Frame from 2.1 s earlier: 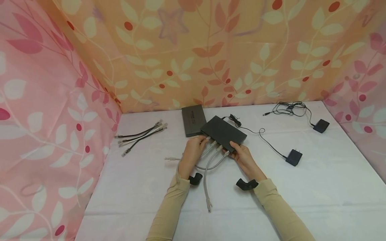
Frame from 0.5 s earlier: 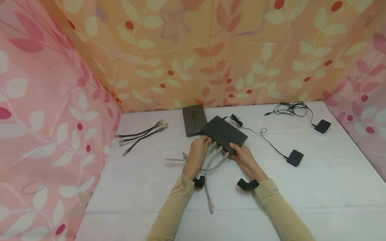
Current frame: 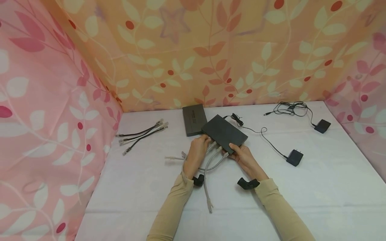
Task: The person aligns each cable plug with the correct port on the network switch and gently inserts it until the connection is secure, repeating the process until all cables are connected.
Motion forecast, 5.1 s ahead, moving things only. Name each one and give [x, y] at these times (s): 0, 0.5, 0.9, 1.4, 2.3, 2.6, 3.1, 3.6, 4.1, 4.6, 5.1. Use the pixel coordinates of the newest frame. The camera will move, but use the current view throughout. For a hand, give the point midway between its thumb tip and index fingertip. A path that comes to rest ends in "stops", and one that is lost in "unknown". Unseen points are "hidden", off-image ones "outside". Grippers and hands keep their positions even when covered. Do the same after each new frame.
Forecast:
black network switch: [225, 133] [224, 132] [227, 131] [233, 129] [236, 128] stops
gray ethernet cables: [206, 162] [207, 162] [208, 159] [208, 150] [210, 144] [211, 142] stops
right hand: [229, 144] [229, 144] [230, 142] [236, 139] [238, 138] [238, 138] [238, 138] [238, 138] [239, 139] [241, 146] [237, 145]

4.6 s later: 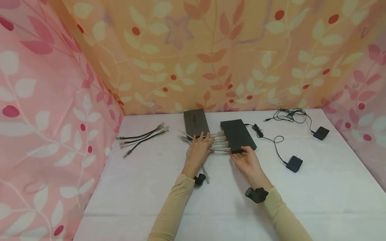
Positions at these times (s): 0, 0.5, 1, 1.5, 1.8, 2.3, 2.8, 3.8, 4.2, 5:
black network switch: [238, 135] [237, 135] [238, 135] [238, 135] [237, 134] [235, 131] [234, 127] hidden hidden hidden
gray ethernet cables: [212, 143] [212, 143] [213, 142] [213, 142] [211, 139] [207, 133] [205, 130] [202, 126] stops
left hand: [213, 145] [213, 145] [214, 145] [215, 143] [212, 140] [204, 137] [206, 143] [197, 136] [202, 130] [200, 129]
right hand: [241, 150] [238, 149] [227, 142] [230, 147] [228, 144] [224, 140] [223, 136] unknown

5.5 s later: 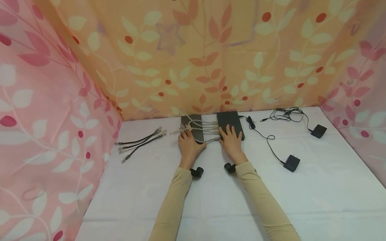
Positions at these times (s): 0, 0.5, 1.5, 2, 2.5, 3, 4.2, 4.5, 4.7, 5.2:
gray network switch: [192, 129] [192, 131] [191, 131] [191, 135] [191, 140] [192, 145] [194, 160] [197, 160] [200, 159] [204, 157]
left hand: [195, 134] [195, 137] [193, 137] [193, 142] [192, 146] [192, 151] [193, 169] [195, 169] [197, 168] [200, 166]

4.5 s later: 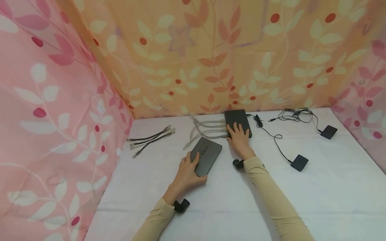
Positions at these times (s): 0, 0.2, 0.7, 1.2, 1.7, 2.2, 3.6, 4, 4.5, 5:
gray network switch: [204, 157] [207, 156] [212, 154] stops
black power adapter with bundled cord: [300, 115] [300, 115] [300, 115] [300, 115] [300, 115] [300, 115] [293, 118] [299, 121] [318, 133] [324, 149]
right hand: [227, 132] [227, 132] [230, 133] [234, 134] [255, 135] [276, 127] [289, 108] [309, 95] [326, 91] [327, 112]

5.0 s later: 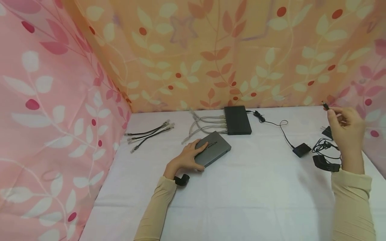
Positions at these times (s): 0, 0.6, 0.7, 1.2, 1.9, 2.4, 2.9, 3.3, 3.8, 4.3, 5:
black power adapter with bundled cord: [326, 147] [303, 168] [302, 165] [286, 163] [279, 165] stops
right hand: [331, 110] [274, 148] [265, 151] [237, 158] [231, 159] stops

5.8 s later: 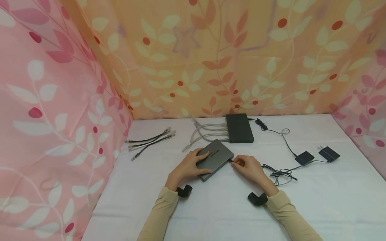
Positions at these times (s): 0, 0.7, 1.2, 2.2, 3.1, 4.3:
gray network switch: [213, 159] [217, 163] [222, 165] [229, 163] [232, 163] [234, 162]
left hand: [210, 162] [210, 169] [210, 178] [220, 174] [229, 173] [223, 165]
right hand: [232, 165] [238, 160] [241, 156] [237, 153] [237, 155] [231, 171]

